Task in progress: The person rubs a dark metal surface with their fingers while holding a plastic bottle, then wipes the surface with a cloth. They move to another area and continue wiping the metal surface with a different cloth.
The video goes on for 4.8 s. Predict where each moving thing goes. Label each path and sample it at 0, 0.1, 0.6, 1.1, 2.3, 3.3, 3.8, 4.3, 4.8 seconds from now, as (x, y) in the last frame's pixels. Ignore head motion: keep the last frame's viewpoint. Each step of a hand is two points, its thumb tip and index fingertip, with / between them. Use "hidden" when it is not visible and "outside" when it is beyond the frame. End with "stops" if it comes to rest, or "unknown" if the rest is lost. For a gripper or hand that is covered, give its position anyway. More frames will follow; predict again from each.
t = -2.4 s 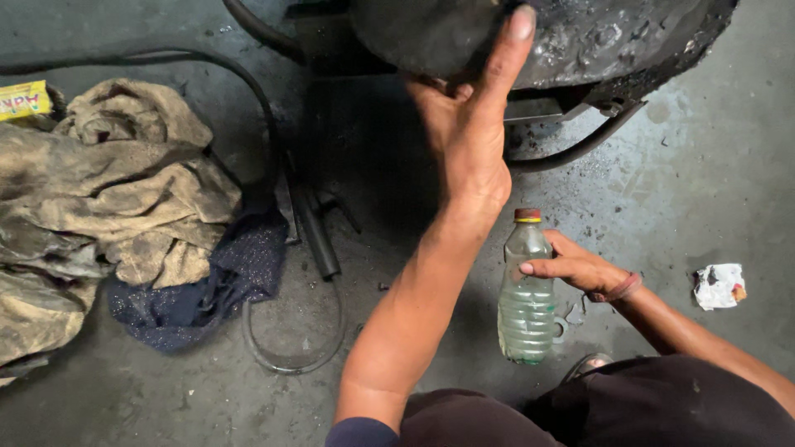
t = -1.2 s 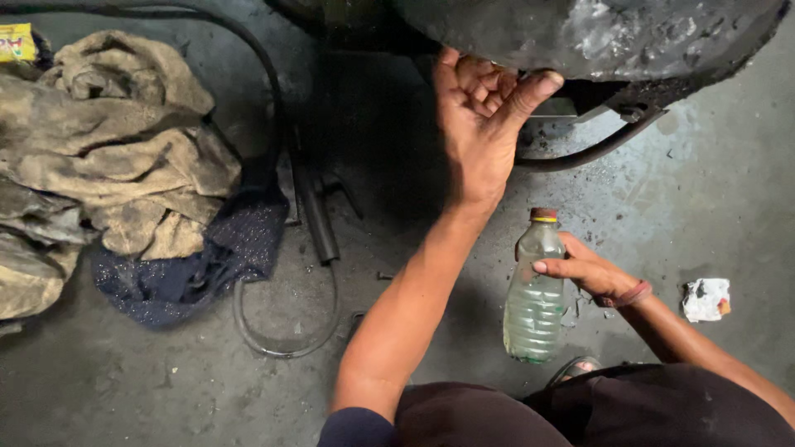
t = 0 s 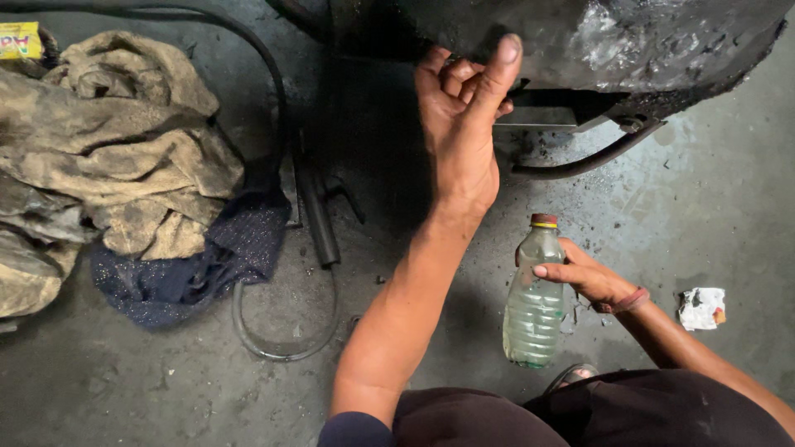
clear plastic bottle with red cap: (534, 299) (534, 299) (532, 298) (529, 297) (530, 298) (619, 271) (663, 258) stops
crumpled white wrapper: (702, 309) (702, 309) (702, 309) (702, 309) (702, 309) (702, 309) (702, 309) (690, 307) (680, 304)
left hand: (505, 63)/(460, 44) (498, 53)/(459, 43) (516, 42)/(460, 42) (589, 32)/(501, 27) (551, 88)/(476, 57) (641, 294)/(680, 281) (638, 267)/(675, 254) (706, 328)/(740, 308) (657, 298)/(659, 269)
right hand: (536, 272)/(523, 262) (536, 272)/(523, 262) (535, 273)/(522, 265) (531, 271)/(519, 260) (531, 271)/(520, 262) (601, 339)/(635, 317) (701, 333)/(716, 339) unknown

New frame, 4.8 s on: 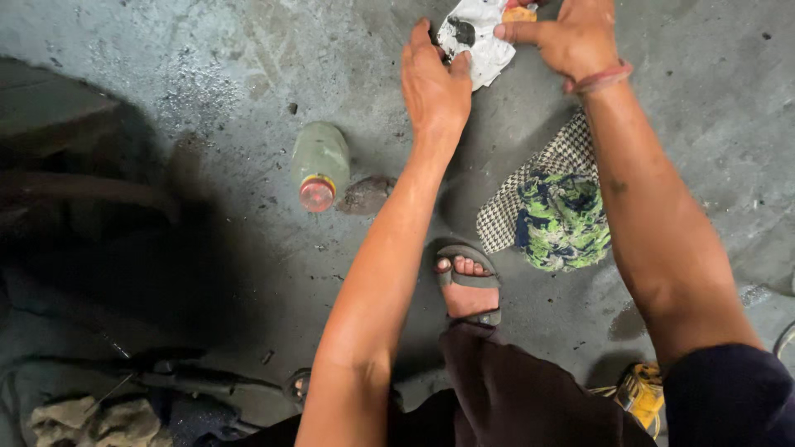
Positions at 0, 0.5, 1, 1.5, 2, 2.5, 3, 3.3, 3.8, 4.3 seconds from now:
crumpled white wrapper: (482, 40) (483, 53) (492, 69) (500, 218) (484, 261) (392, 255) (410, 294) (415, 295) (424, 275) (429, 271)
left hand: (465, 47)/(428, 9) (452, 40)/(443, 30) (456, 54)/(459, 43) (511, 206)/(511, 178) (513, 250)/(518, 226) (411, 233)/(414, 224) (384, 226)/(457, 251) (387, 224)/(465, 253) (423, 232)/(448, 233) (437, 245)/(441, 245)
right hand: (505, 33)/(532, 17) (496, 51)/(526, 28) (491, 79)/(507, 48) (509, 215)/(521, 200) (532, 261)/(539, 226) (421, 285)/(433, 243) (424, 306)/(409, 248) (438, 292)/(421, 241) (436, 270)/(438, 243) (449, 286)/(458, 266)

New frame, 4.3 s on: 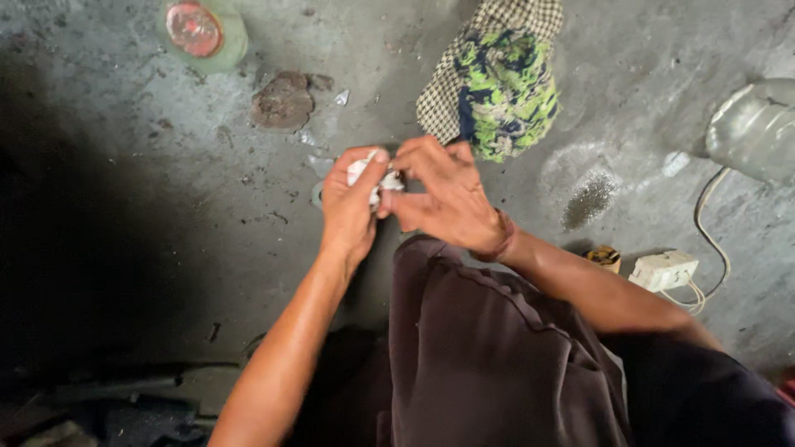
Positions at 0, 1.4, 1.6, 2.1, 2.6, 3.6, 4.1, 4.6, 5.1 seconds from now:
clear plastic bottle with red cap: (206, 34) (206, 34) (206, 34) (206, 34) (271, 32) hidden hidden hidden hidden
crumpled white wrapper: (375, 179) (151, 411) (162, 396) (289, 310) (371, 397) hidden hidden hidden hidden
green and navy patterned cloth: (507, 93) (545, 129) (543, 128) (563, 113) (563, 113) (563, 113) hidden hidden hidden
black and white checkered cloth: (478, 43) (478, 43) (478, 43) (324, 268) (367, 317) hidden hidden hidden hidden
left hand: (380, 154)/(384, 155) (214, 372)/(207, 346) (229, 354)/(224, 340) (325, 310)/(304, 287) (380, 408)/(365, 367) unknown
right hand: (401, 195)/(406, 170) (535, 109)/(561, 73) (501, 123)/(538, 60) (349, 242)/(328, 195) (266, 62)/outside unknown

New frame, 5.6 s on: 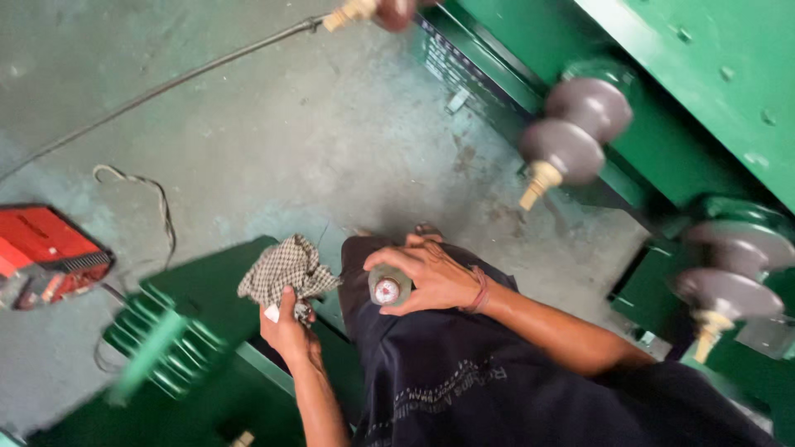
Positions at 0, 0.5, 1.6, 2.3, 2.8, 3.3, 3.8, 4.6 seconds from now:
clear plastic bottle with red cap: (389, 286) (178, 31) outside outside outside outside outside outside
crumpled white wrapper: (273, 313) (84, 85) outside outside outside outside outside outside
black and white checkered cloth: (287, 271) (138, 83) outside outside outside outside outside outside
left hand: (288, 288)/(278, 283) (111, 67)/(103, 63) outside outside outside outside outside outside
right hand: (388, 313)/(373, 268) (182, 75)/(174, 24) outside outside outside outside outside outside

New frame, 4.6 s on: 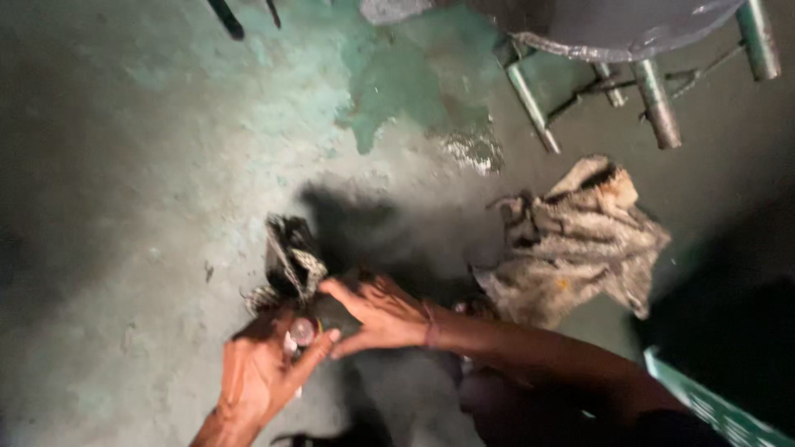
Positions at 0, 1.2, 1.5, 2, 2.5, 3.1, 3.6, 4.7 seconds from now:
clear plastic bottle with red cap: (325, 318) (327, 330) (326, 343) (328, 337) (348, 351) (352, 335) (347, 337) (336, 330)
black and white checkered cloth: (288, 261) (308, 278) (301, 281) (310, 275) (330, 278) (334, 268) (329, 269) (318, 266)
left hand: (331, 335)/(302, 323) (333, 349)/(302, 313) (335, 354)/(306, 315) (339, 349)/(311, 305) (346, 355)/(322, 313) (354, 343)/(327, 306) (355, 349)/(326, 304) (344, 342)/(320, 294)
right hand: (336, 353)/(323, 287) (444, 284)/(452, 263) (450, 240)/(454, 218) (475, 134)/(497, 68) (462, 64)/(488, 7) (469, 15)/outside (476, 12)/outside (428, 116)/(439, 78)

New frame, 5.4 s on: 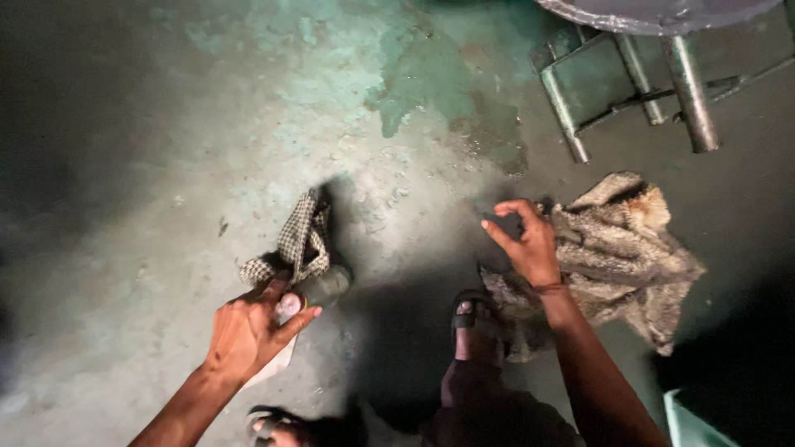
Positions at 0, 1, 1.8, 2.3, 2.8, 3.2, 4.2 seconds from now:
clear plastic bottle with red cap: (316, 292) (305, 279) (305, 292) stops
stained beige rag: (602, 258) (584, 267) (515, 168) (466, 98) (492, 68) (473, 177) hidden
left hand: (313, 315)/(287, 273) (293, 292)/(262, 292) (300, 310)/(271, 284) (310, 305)/(280, 282) (313, 300)/(281, 281) (307, 301)/(279, 283) (305, 306)/(278, 285)
right hand: (488, 224)/(502, 209) (588, 283)/(660, 245) unknown

